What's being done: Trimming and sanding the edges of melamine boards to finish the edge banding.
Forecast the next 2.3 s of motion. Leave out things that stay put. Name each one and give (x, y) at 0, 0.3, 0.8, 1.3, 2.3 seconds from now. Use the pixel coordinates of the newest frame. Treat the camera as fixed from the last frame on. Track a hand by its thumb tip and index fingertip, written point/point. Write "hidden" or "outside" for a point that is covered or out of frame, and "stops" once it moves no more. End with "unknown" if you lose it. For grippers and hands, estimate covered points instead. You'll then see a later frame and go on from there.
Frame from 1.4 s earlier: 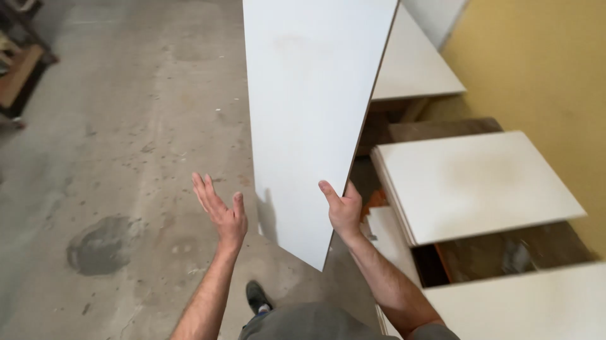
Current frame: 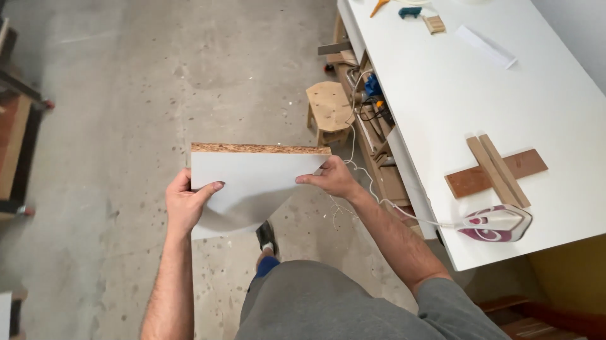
long white melamine board: (251, 184) (261, 90) (324, 4) (352, 7) (363, 8)
left hand: (222, 186)/(205, 181) (237, 88)/(232, 76) (305, 4)/outside outside outside
right hand: (290, 180)/(302, 174) (290, 99)/(297, 90) (341, 11)/(348, 14) (357, 30)/(364, 35) (366, 20)/(372, 27)

